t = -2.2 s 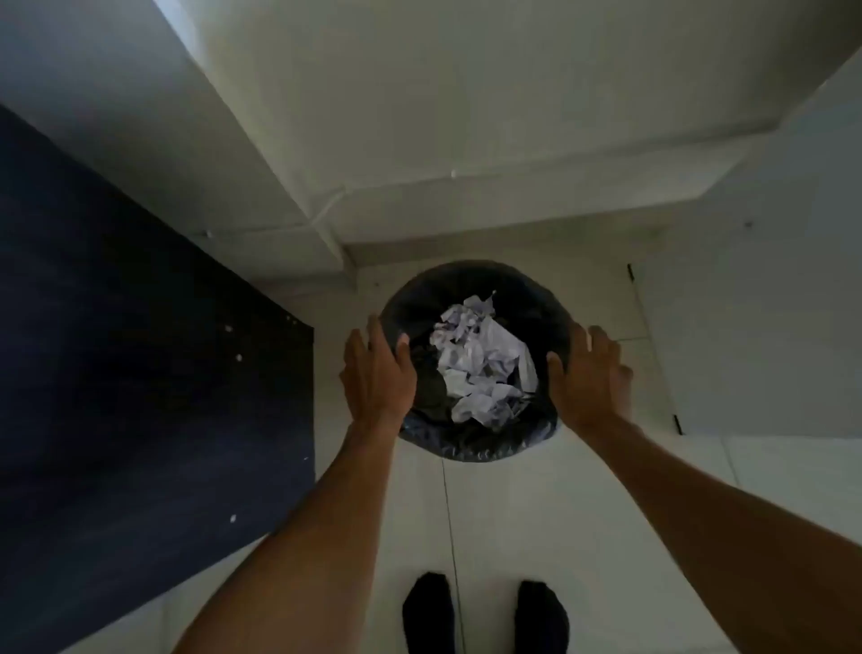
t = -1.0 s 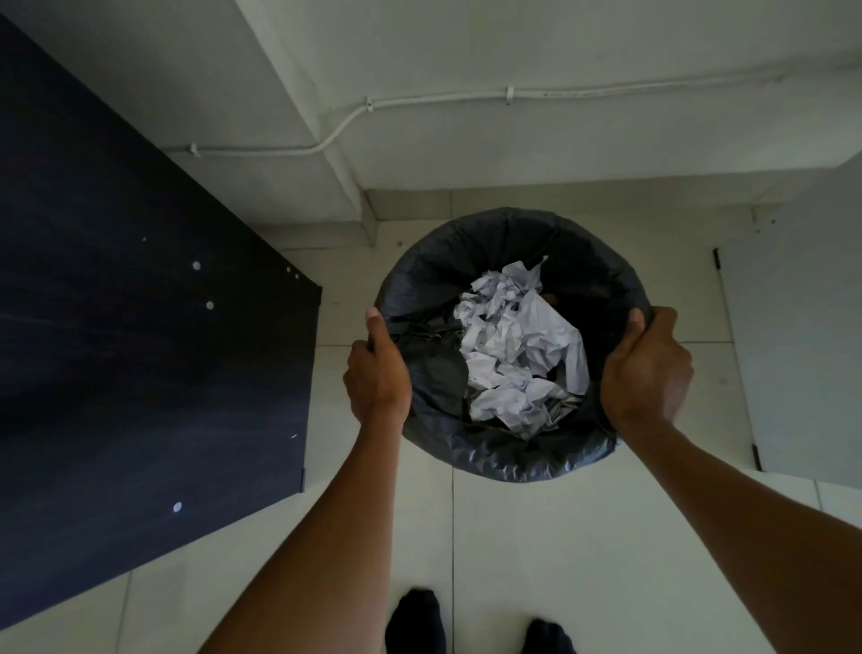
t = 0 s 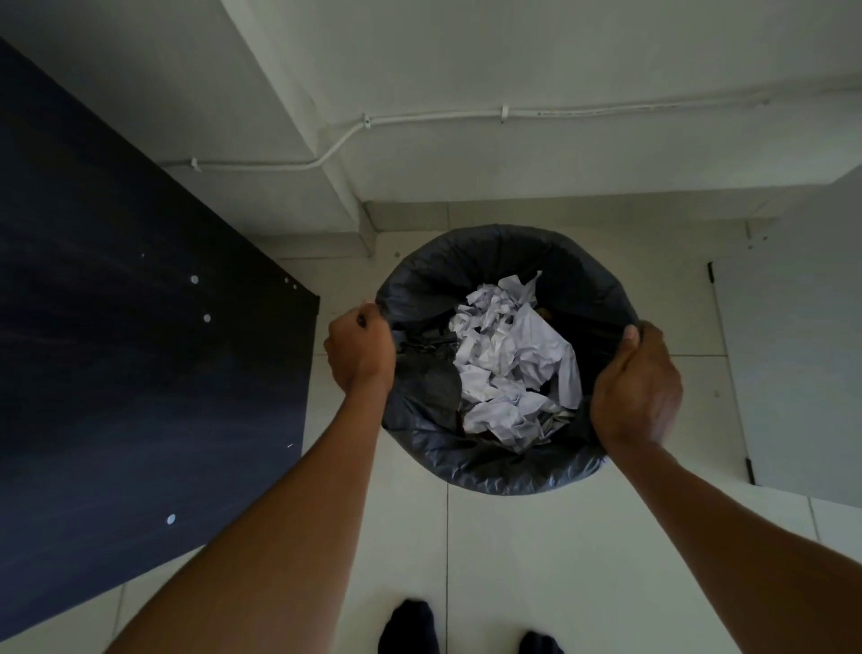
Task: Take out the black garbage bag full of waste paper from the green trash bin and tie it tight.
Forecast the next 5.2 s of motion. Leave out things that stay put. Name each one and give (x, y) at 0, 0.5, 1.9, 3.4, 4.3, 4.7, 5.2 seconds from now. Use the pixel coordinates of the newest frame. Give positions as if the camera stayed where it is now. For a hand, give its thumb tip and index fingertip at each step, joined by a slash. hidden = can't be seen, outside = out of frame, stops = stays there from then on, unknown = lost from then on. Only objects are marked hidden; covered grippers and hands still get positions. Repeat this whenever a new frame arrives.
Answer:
black garbage bag of waste paper: (506, 359) (505, 355) (511, 363) (541, 398) (540, 357) (531, 352) (529, 350)
left hand: (363, 300)/(382, 332) (395, 258)/(381, 282) (367, 329)/(367, 325) (352, 386)/(348, 378) (318, 231)/(323, 237) (349, 242)/(360, 240) (378, 258)/(332, 231)
right hand: (640, 332)/(645, 328) (624, 286)/(628, 311) (665, 330)/(642, 366) (702, 402)/(709, 408) (728, 225)/(727, 228) (660, 236)/(655, 238) (649, 247)/(700, 214)

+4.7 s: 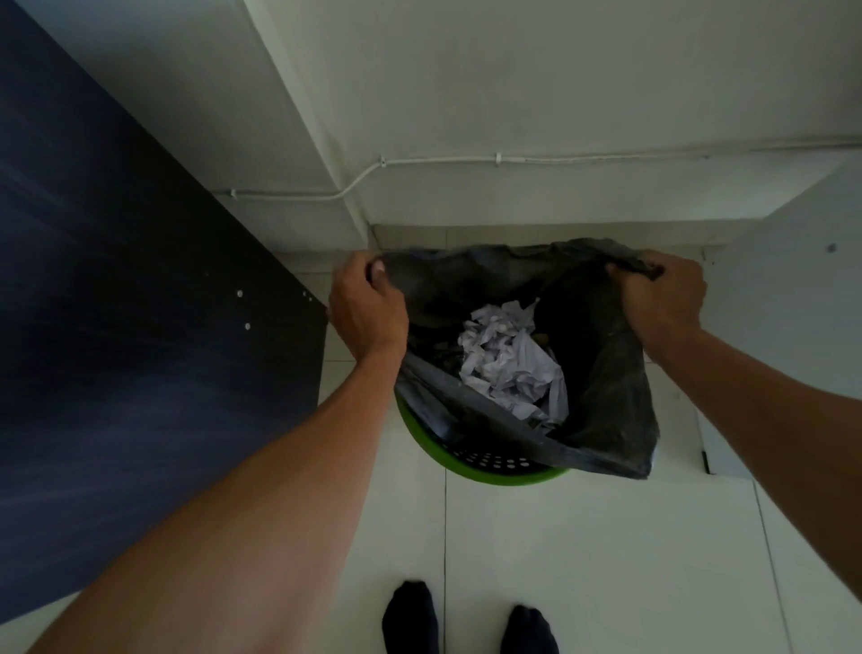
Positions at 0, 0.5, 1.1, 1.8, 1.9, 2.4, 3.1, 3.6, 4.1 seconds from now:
black garbage bag of waste paper: (520, 356) (519, 353) (518, 367) (510, 354) (511, 355) (522, 349) (519, 368) (510, 377) (513, 378)
left hand: (379, 269)/(386, 267) (404, 283)/(367, 261) (378, 373)/(335, 316) (396, 405)/(383, 352) (411, 380)/(386, 342) (413, 331)/(424, 318) (418, 329)/(426, 332) (404, 339)/(407, 333) (420, 327)/(415, 333)
right hand: (616, 269)/(612, 271) (607, 278)/(645, 253) (685, 357)/(688, 351) (527, 393)/(521, 379) (517, 378)/(515, 366) (457, 400)/(445, 282) (504, 398)/(501, 335) (576, 367)/(581, 325) (621, 367)/(663, 369)

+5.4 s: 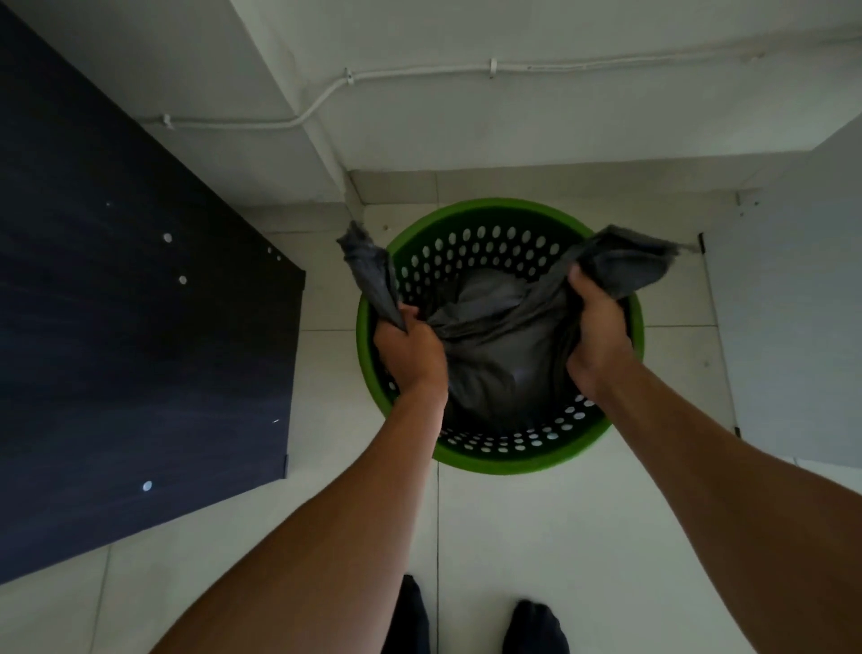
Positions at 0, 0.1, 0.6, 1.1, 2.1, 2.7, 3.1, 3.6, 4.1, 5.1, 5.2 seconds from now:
black garbage bag of waste paper: (501, 345) (497, 346) (492, 353) (498, 370) (489, 372) (486, 389) (485, 392) (486, 389) (479, 393) (490, 388) (486, 389)
left hand: (401, 306)/(415, 307) (404, 302)/(406, 301) (426, 312)/(411, 276) (449, 323)/(444, 289) (458, 305)/(477, 319) (502, 322)/(498, 312) (481, 314)/(475, 302) (480, 332)/(481, 325) (481, 317)/(483, 316) (427, 326)/(438, 333) (433, 327)/(437, 330)
right hand: (559, 263)/(551, 265) (533, 263)/(536, 261) (519, 283)/(513, 296) (546, 284)/(535, 294) (511, 309)/(512, 322) (521, 326)/(508, 341) (487, 339)/(486, 322) (495, 306)/(502, 334) (479, 370)/(496, 330) (547, 424)/(540, 417) (544, 436)/(535, 427)

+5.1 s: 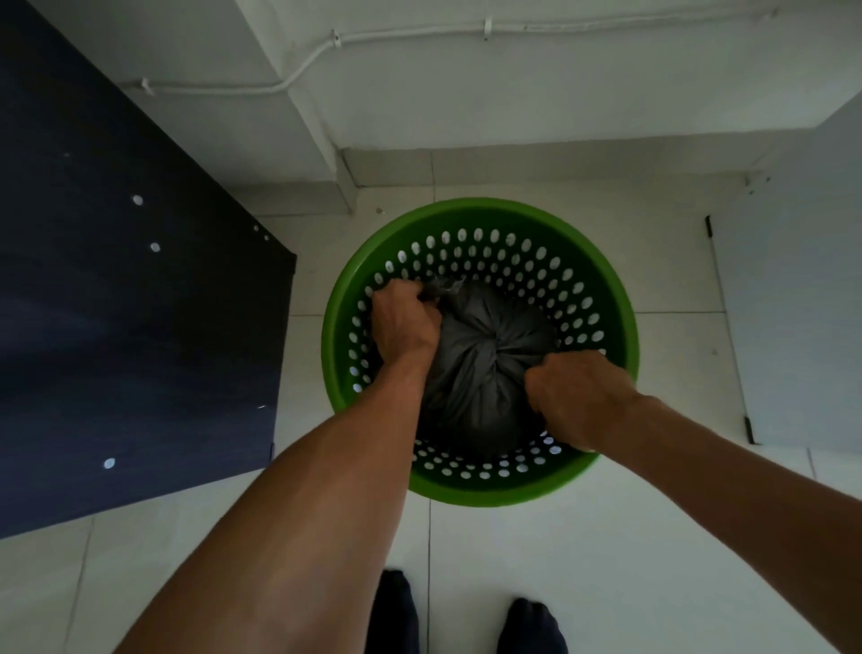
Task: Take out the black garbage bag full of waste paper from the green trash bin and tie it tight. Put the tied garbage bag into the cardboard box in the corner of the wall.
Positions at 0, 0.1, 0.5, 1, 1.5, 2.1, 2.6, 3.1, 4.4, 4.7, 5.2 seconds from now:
black garbage bag of waste paper: (485, 367) (480, 367) (461, 360) (452, 357) (449, 361) (453, 347) (475, 321) (475, 328) (514, 291) hidden hidden
left hand: (420, 302)/(431, 310) (426, 302)/(430, 305) (431, 326)/(420, 286) (367, 330)/(338, 280) (350, 332)/(337, 278) (371, 328)/(343, 271) (407, 299)/(344, 200) (420, 290)/(377, 284) (472, 440)/(323, 190) unknown
right hand: (545, 403)/(538, 397) (543, 416)/(533, 407) (440, 390)/(470, 305) (447, 384)/(467, 315) (465, 363)/(469, 322) (489, 322)/(503, 311) (501, 276)/(509, 240) (481, 280)/(518, 205) (595, 444)/(684, 81) unknown

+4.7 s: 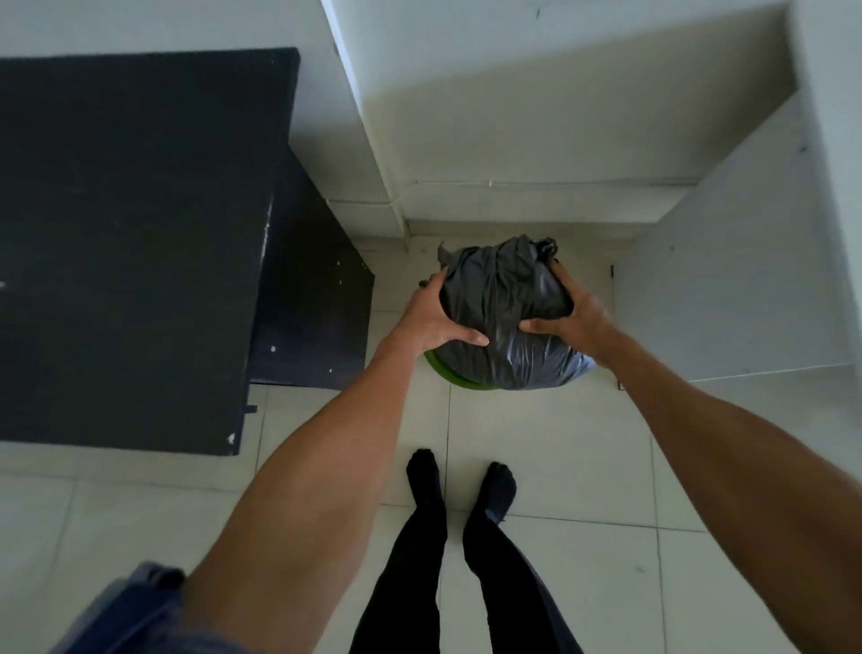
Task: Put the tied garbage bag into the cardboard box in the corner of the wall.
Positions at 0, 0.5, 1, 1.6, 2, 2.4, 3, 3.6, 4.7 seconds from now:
black garbage bag of waste paper: (506, 314) (444, 205) outside outside outside outside outside outside outside
left hand: (498, 343)/(452, 274) (414, 264)/(334, 137) outside outside outside outside outside outside outside
right hand: (522, 328)/(547, 261) (459, 225)/(525, 99) outside outside outside outside outside outside outside

